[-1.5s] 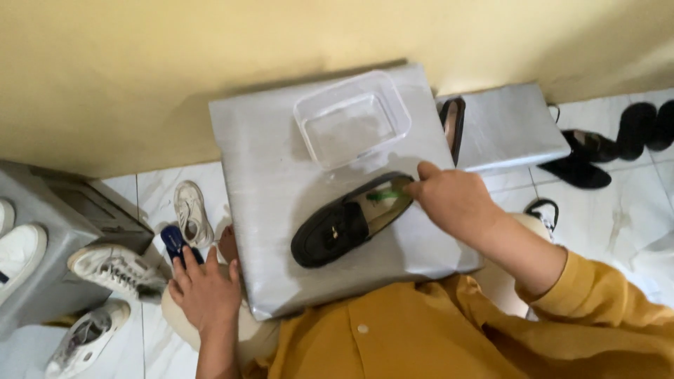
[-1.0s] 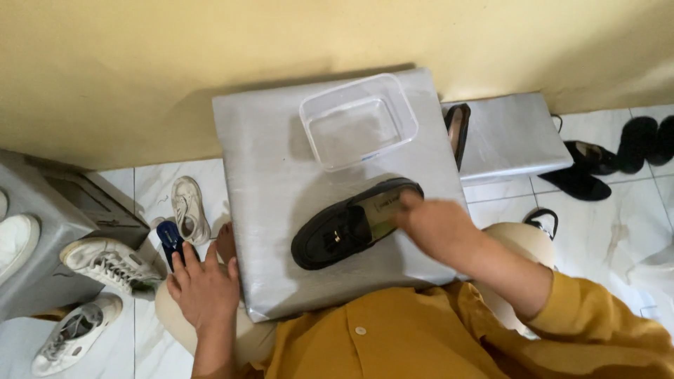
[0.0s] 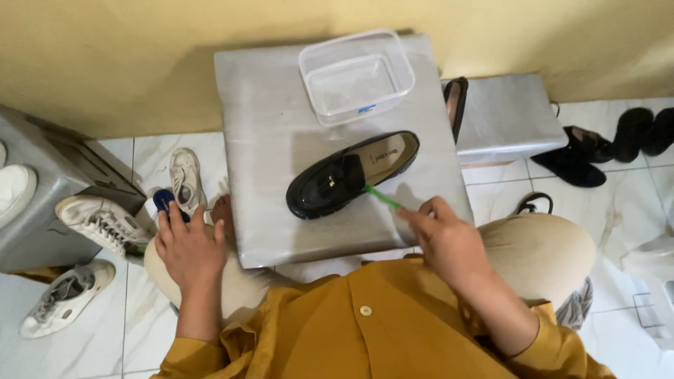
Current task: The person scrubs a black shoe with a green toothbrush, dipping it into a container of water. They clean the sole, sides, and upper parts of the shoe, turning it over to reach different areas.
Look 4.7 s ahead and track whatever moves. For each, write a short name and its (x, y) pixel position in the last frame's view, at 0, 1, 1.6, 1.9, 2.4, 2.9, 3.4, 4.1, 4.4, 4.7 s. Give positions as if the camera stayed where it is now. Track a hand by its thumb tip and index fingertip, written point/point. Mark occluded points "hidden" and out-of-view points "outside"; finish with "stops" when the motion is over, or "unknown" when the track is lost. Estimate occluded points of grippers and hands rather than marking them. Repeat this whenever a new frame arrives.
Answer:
green toothbrush: (392, 203) (419, 169) (335, 195) (341, 202) (358, 213) (325, 219) (309, 139) (320, 91) (334, 82) (324, 76)
left hand: (220, 222)/(200, 210) (258, 209)/(244, 174) (286, 182)/(284, 146) (278, 197)/(273, 158) (255, 212)/(245, 176) (285, 169)/(286, 153) (326, 148)/(344, 159) (307, 111)/(309, 84) (317, 88)/(320, 88) (308, 81)/(312, 87)
right hand: (413, 226)/(403, 220) (442, 196)/(429, 171) (363, 218)/(346, 198) (370, 219)/(349, 203) (390, 226)/(373, 214) (356, 228)/(333, 218) (345, 189)/(333, 142) (390, 151)/(389, 122) (388, 154)/(387, 123) (388, 189)/(382, 126)

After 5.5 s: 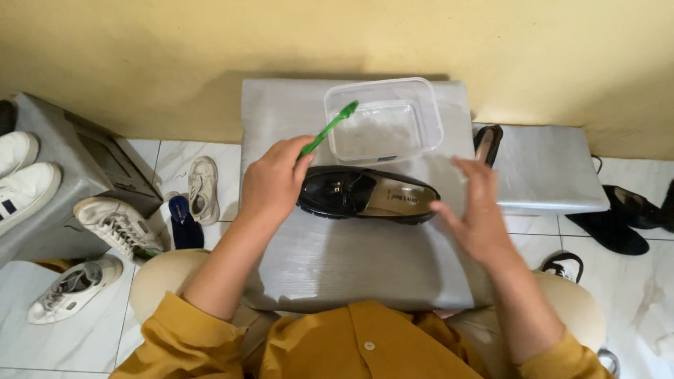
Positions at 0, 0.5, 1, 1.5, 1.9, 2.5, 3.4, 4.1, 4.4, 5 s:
green toothbrush: (325, 132) (307, 201) (314, 196) (308, 191) (319, 191) (303, 195) (312, 208) (306, 202) (289, 192) (297, 186)
left hand: (308, 158)/(311, 140) (288, 232)/(296, 208) (296, 228)/(303, 202) (292, 218)/(299, 196) (298, 216)/(308, 195) (282, 223)/(291, 201) (282, 232)/(297, 213) (284, 227)/(289, 212) (264, 219)/(274, 202) (276, 207)/(283, 195)
right hand: (430, 200)/(452, 157) (506, 224)/(511, 199) (481, 211)/(487, 180) (464, 204)/(475, 165) (462, 205)/(470, 167) (466, 205)/(474, 170) (471, 206)/(477, 170) stops

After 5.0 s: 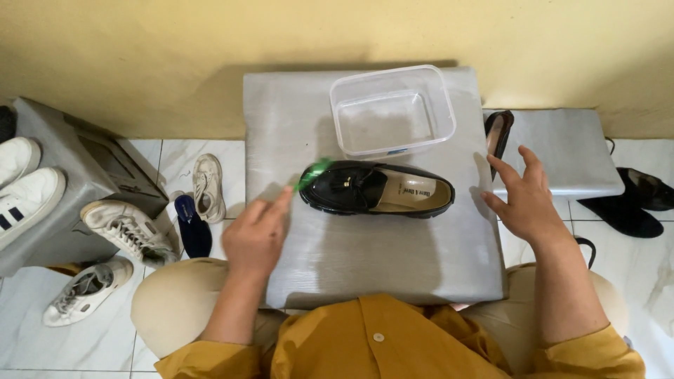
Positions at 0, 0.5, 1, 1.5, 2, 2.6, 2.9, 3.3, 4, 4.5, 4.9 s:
green toothbrush: (304, 181) (333, 183) (295, 198) (312, 209) (292, 197) (314, 214) (312, 203) (314, 205) (300, 198) (302, 196) (306, 199)
left hand: (284, 202)/(291, 191) (305, 203)/(318, 186) (270, 224)/(280, 203) (288, 234)/(299, 213) (275, 223)/(280, 202) (291, 237)/(303, 217) (293, 228)/(301, 206) (295, 228)/(304, 207) (288, 224)/(293, 201) (288, 221)/(293, 198) (289, 223)/(295, 204)

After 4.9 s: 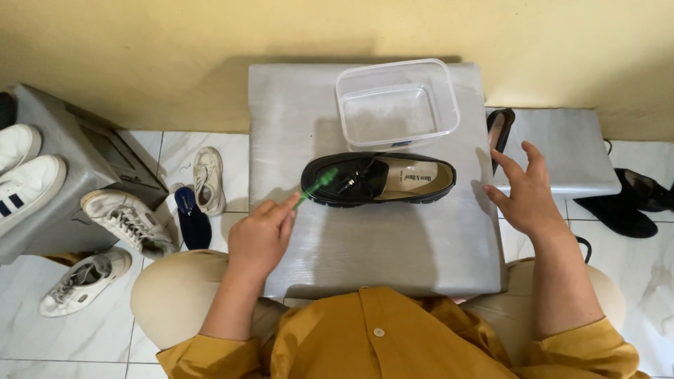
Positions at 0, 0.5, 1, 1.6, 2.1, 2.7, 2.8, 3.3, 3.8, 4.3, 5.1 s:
green toothbrush: (310, 191) (316, 196) (300, 188) (298, 189) (311, 200) (293, 185) (304, 193) (279, 170) (288, 181) (281, 184) (275, 218)
left hand: (293, 214)/(299, 195) (295, 219)/(304, 201) (284, 211)/(289, 193) (282, 209)/(289, 191) (291, 220)/(303, 203) (277, 208)/(282, 188) (286, 216)/(295, 194) (266, 197)/(268, 177) (277, 200)/(281, 184) (265, 205)/(272, 189) (261, 230)/(271, 217)

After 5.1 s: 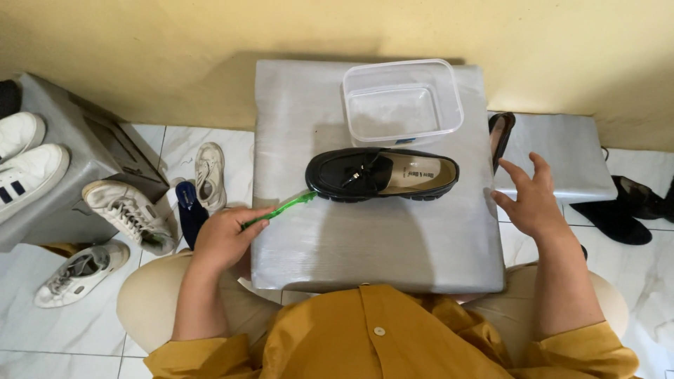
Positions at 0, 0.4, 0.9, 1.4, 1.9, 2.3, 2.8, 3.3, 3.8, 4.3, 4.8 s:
green toothbrush: (279, 211) (272, 201) (301, 207) (327, 210) (334, 204) (344, 207) (341, 204) (286, 203) (359, 101) (369, 105) (366, 95)
left hand: (266, 221)/(276, 209) (260, 217)/(266, 200) (285, 222)/(294, 204) (306, 223)/(315, 209) (317, 216)/(327, 201) (327, 218)/(339, 204) (322, 214)/(332, 202) (269, 213)/(277, 201) (339, 119)/(348, 92) (350, 105)/(355, 93) (342, 111)/(341, 104)
right hand: (497, 193)/(501, 164) (493, 194)/(498, 164) (494, 194)/(499, 163) (488, 192)/(492, 162) (484, 191)/(487, 160) (487, 192)/(490, 160) (501, 201)/(506, 170) (505, 199)/(515, 169) (507, 198)/(516, 166) (526, 208)/(537, 176) (523, 209)/(532, 177)

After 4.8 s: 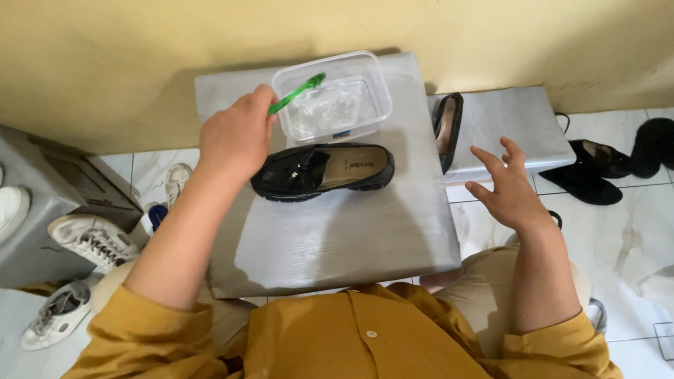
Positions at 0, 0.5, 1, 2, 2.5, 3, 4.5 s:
green toothbrush: (292, 96) (249, 160) (262, 194) (277, 178) (296, 174) (293, 176) (284, 180)
left hand: (269, 115)/(269, 108) (237, 184)/(242, 165) (245, 244)/(252, 210) (253, 207)/(268, 184) (260, 204)/(286, 176) (270, 203)/(284, 182) (264, 208)/(276, 188)
right hand: (468, 184)/(475, 152) (454, 188)/(454, 158) (444, 185)/(443, 156) (443, 183)/(439, 155) (433, 179)/(428, 152) (436, 180)/(432, 154) (442, 145)/(435, 130)

